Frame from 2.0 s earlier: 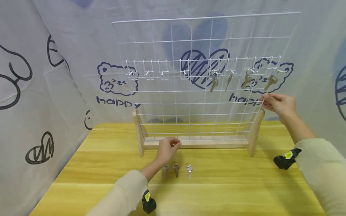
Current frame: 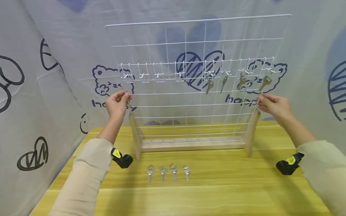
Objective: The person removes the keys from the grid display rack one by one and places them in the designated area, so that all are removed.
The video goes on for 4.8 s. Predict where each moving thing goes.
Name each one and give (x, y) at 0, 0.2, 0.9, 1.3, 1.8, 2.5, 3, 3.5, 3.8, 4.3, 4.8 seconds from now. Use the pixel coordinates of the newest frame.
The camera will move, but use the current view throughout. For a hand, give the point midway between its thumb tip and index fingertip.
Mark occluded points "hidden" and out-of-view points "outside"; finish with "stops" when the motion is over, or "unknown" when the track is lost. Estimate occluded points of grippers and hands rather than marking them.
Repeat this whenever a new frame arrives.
silver key with ring: (210, 86) (210, 86) (210, 86) (210, 86) (210, 86) (208, 84) (211, 88) (215, 97) (213, 112) (206, 144) (204, 162)
right hand: (254, 96) (254, 99) (239, 95) (221, 85) (211, 84) (207, 81) (212, 81) (213, 88) (210, 103) (205, 135) (203, 152)

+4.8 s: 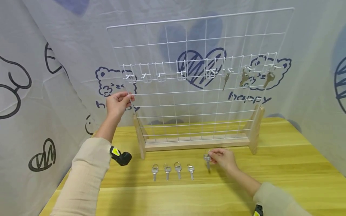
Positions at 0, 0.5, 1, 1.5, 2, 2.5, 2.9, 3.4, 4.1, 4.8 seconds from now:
silver key with ring: (208, 161) (205, 168) (204, 169) stops
right hand: (206, 150) (204, 159) (201, 160) (200, 161) (200, 160) (204, 152) (210, 130) (220, 105) (224, 80) (222, 77)

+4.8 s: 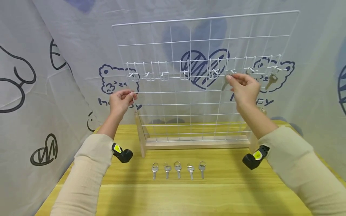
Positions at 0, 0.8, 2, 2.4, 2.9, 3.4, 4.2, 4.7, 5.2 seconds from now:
silver key with ring: (225, 83) (229, 82) (230, 98) (224, 121) (220, 142) (215, 162) (215, 169) stops
right hand: (224, 77) (228, 77) (227, 91) (222, 114) (218, 135) (213, 153) (211, 162) (212, 162) (214, 154)

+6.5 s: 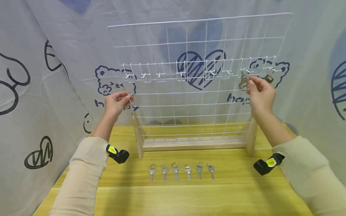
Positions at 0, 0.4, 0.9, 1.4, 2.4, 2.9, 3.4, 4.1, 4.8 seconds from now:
silver key with ring: (243, 80) (244, 80) (243, 82) (245, 81) (247, 84) (244, 96) (233, 124) (225, 157) (222, 167)
right hand: (242, 80) (239, 77) (240, 77) (242, 76) (243, 76) (238, 88) (231, 118) (223, 149) (220, 160)

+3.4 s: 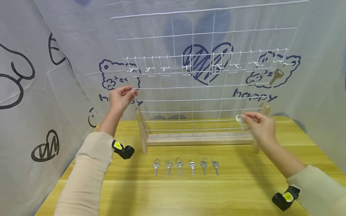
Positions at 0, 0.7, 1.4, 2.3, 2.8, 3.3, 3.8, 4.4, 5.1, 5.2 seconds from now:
silver key with ring: (240, 121) (230, 154) (227, 164) stops
right hand: (237, 115) (228, 146) (225, 156) (226, 159) (225, 158) (224, 157) (230, 141) (246, 110) (271, 85) (274, 82)

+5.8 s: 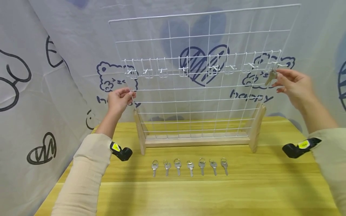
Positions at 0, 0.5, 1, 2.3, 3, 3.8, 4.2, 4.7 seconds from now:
silver key with ring: (271, 76) (272, 77) (274, 78) (273, 92) (252, 117) (242, 149) (238, 162) (236, 165)
right hand: (268, 75) (269, 74) (271, 72) (271, 84) (250, 111) (239, 141) (236, 153) (234, 157)

